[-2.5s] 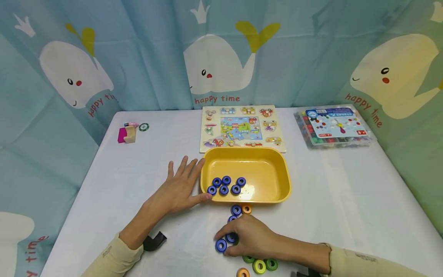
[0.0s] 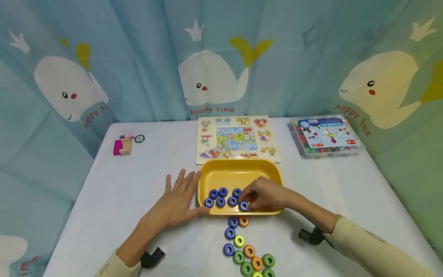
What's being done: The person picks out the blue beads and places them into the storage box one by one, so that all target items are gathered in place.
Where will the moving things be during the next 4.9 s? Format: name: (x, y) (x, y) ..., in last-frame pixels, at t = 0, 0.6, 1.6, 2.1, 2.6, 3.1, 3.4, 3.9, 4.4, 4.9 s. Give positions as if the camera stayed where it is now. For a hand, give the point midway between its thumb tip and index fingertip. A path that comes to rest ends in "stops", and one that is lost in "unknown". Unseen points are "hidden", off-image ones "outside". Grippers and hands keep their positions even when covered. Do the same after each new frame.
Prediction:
blue ring bead: (228, 249) (228, 249) (228, 250) (231, 245) (245, 216) (250, 192) (248, 195) stops
right hand: (253, 207) (249, 227) (235, 252) (237, 247) (253, 219) (258, 193) (256, 195) (257, 197) (254, 195) (244, 226)

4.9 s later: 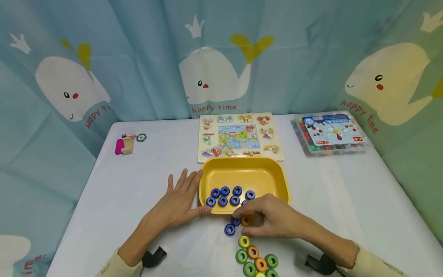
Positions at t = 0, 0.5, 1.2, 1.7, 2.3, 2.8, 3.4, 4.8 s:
blue ring bead: (230, 229) (230, 229) (230, 233) (231, 235) (241, 207) (244, 178) (242, 178) (240, 180)
right hand: (246, 226) (238, 234) (235, 235) (236, 238) (247, 210) (251, 180) (248, 182) (259, 219)

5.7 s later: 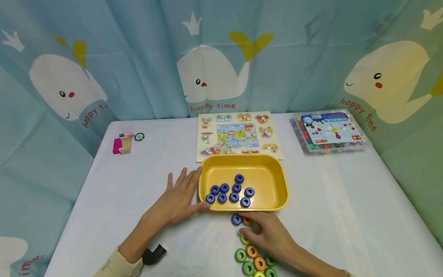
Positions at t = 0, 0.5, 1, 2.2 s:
blue ring bead: (236, 219) (235, 225) (234, 225) (252, 182)
right hand: (247, 223) (241, 225) (242, 226) (261, 186)

